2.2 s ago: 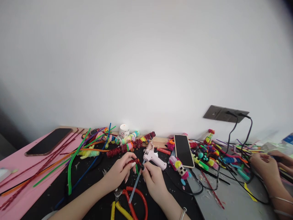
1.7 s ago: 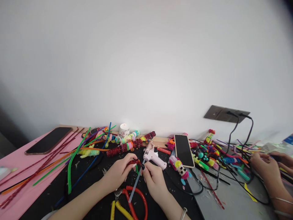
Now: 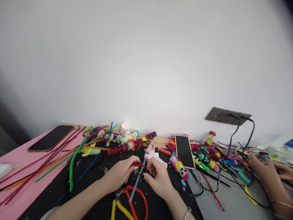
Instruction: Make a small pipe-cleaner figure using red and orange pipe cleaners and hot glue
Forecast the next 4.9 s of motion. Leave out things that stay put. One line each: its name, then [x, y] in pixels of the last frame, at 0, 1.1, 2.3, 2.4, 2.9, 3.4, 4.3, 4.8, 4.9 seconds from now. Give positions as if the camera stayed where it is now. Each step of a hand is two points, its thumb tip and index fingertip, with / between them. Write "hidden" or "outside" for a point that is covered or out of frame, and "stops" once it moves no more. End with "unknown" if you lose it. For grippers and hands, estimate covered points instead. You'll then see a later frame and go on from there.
small red tinsel pipe-cleaner figure: [136, 164] [139, 170] [137, 165] [137, 165] [136, 165] [137, 166] stops
left hand: [135, 166]/[140, 166] [137, 171]/[140, 170] [136, 166]/[139, 165] stops
right hand: [143, 172]/[149, 173] [147, 163]/[149, 175] [144, 169]/[146, 177] [144, 169]/[147, 177] [144, 168]/[146, 177] [145, 167]/[147, 177] [142, 171]/[144, 179] [141, 172]/[144, 180] [140, 173]/[143, 181]

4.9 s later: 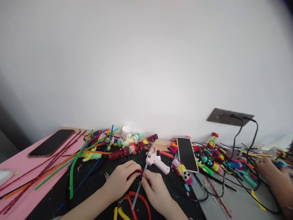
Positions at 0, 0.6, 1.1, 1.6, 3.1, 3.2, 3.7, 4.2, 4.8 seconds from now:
small red tinsel pipe-cleaner figure: [138, 172] [140, 175] [137, 167] [139, 174] [138, 174] [139, 174] [139, 173] [139, 168] [121, 152]
left hand: [137, 171]/[141, 174] [138, 173]/[143, 175] [136, 170]/[140, 167] [137, 174]/[142, 177] [143, 178]/[140, 175] [143, 177]/[141, 175] [143, 178]/[141, 175] [140, 171]/[139, 167] [124, 153]/[125, 150]
right hand: [142, 177]/[146, 186] [143, 175]/[146, 186] [147, 176]/[144, 172] [143, 181]/[146, 179] [145, 173]/[145, 183] [146, 173]/[146, 183] [145, 174]/[146, 183] [148, 169]/[147, 178] outside/[132, 202]

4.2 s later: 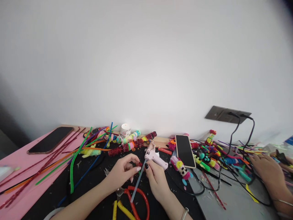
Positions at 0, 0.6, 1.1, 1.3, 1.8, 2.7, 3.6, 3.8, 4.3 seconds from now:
small red tinsel pipe-cleaner figure: [137, 164] [120, 149] [107, 147] [112, 150] [118, 152] [122, 159] [120, 162] [120, 164] [120, 167]
red and yellow handled scissors: [124, 199] [121, 199] [126, 208] [144, 201] [148, 160] [143, 170] [143, 173] [142, 175] [142, 178]
left hand: [139, 167]/[138, 163] [123, 149]/[124, 147] [113, 145]/[112, 141] [115, 148]/[114, 142] [122, 153]/[120, 149] [126, 164]/[120, 158] [128, 166]/[120, 163] [127, 167]/[121, 165] [126, 171]/[121, 169]
right hand: [147, 165]/[145, 174] [130, 217]/[131, 196] outside/[134, 210] outside/[150, 200] [147, 164]/[150, 162] [143, 175]/[144, 166] [142, 177]/[147, 176] [142, 179]/[148, 178] [141, 182]/[148, 181]

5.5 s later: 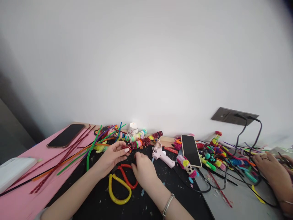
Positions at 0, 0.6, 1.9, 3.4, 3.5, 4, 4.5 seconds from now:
small red tinsel pipe-cleaner figure: [126, 149] [130, 150] [134, 154] [135, 154] [135, 154] [136, 155] [134, 152]
pale pink hot glue gun: [161, 155] [158, 149] [158, 158] [156, 159] [156, 159] [156, 159] [159, 155]
left hand: [130, 150]/[127, 146] [132, 150]/[128, 151] [135, 152]/[133, 151] [136, 151]/[132, 152] [135, 152]/[132, 152] [135, 154]/[133, 153] [134, 151]/[132, 151]
right hand: [136, 162]/[134, 160] [156, 153]/[154, 147] [155, 164]/[152, 161] [154, 166]/[149, 161] [154, 166]/[149, 161] [154, 165]/[149, 158] [158, 160]/[155, 156]

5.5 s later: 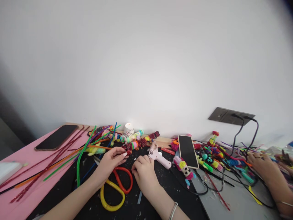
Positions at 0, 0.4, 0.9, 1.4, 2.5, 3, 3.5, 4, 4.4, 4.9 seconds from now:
small red tinsel pipe-cleaner figure: [126, 153] [128, 152] [128, 153] [128, 152] [131, 159] [133, 161] [134, 161] [133, 163] [135, 164] [134, 165]
left hand: [128, 153]/[126, 152] [127, 153]/[126, 149] [128, 154]/[131, 149] [128, 154]/[129, 147] [133, 162]/[135, 157] [134, 165]/[137, 159] [134, 166]/[135, 161] [135, 166]/[135, 163] [135, 164]/[135, 163] [134, 162]/[134, 163]
right hand: [135, 168]/[134, 170] [145, 162]/[142, 161] [146, 160]/[139, 158] [145, 161]/[139, 156] [146, 159]/[141, 159] [141, 163]/[141, 163] [140, 163]/[141, 163] [139, 164]/[140, 164] [139, 165]/[139, 166] [138, 165]/[138, 166]

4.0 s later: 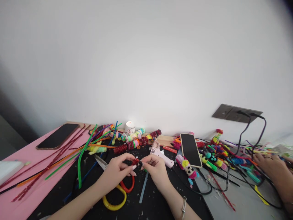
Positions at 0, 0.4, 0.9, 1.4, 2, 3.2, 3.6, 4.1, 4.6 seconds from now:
small red tinsel pipe-cleaner figure: [135, 162] [136, 163] [135, 164] [136, 164] [135, 166] [132, 177] [132, 185] [135, 170] [135, 170]
left hand: [137, 165]/[136, 162] [136, 163]/[136, 162] [136, 161]/[135, 162] [135, 162]/[135, 162] [136, 162]/[135, 163] [136, 171]/[133, 174] [136, 179]/[133, 183] [137, 165]/[135, 168] [137, 164]/[136, 168]
right hand: [140, 163]/[142, 163] [140, 164]/[140, 165] [139, 164]/[139, 165] [139, 165]/[139, 167] [139, 167]/[138, 168] [136, 174]/[139, 172] [135, 181]/[139, 177] [137, 170]/[140, 169] [138, 171]/[139, 171]

